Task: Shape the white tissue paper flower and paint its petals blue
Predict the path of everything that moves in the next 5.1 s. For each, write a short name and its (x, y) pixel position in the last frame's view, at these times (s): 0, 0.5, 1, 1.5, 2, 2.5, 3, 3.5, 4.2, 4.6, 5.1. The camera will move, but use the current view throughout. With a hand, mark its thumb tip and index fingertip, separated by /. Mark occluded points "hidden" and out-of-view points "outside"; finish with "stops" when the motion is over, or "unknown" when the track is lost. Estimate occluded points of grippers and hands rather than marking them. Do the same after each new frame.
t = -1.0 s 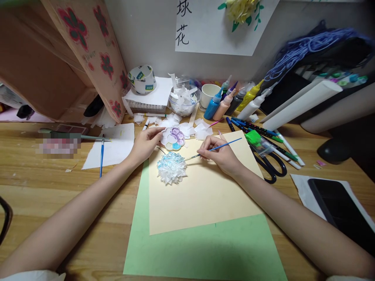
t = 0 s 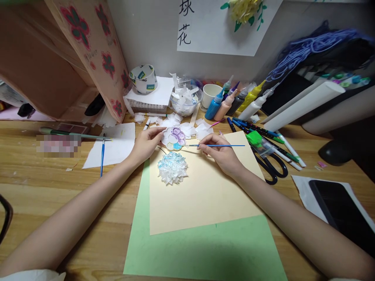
right hand: (199, 146)/(201, 146) (197, 147)/(197, 146) (207, 148)/(206, 149) (204, 148)/(204, 150) (205, 145)/(203, 146) (199, 144)/(199, 146) (203, 152)/(202, 154) (201, 152)/(201, 154) (202, 153)/(201, 155) stops

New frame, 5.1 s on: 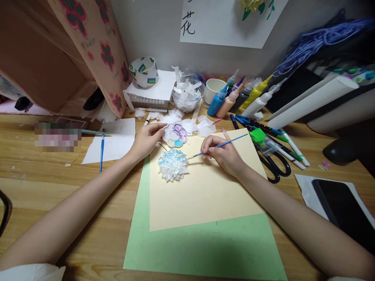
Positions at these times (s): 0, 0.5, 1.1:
right hand: (206, 150)/(205, 153) (209, 147)/(208, 151) (209, 140)/(206, 142)

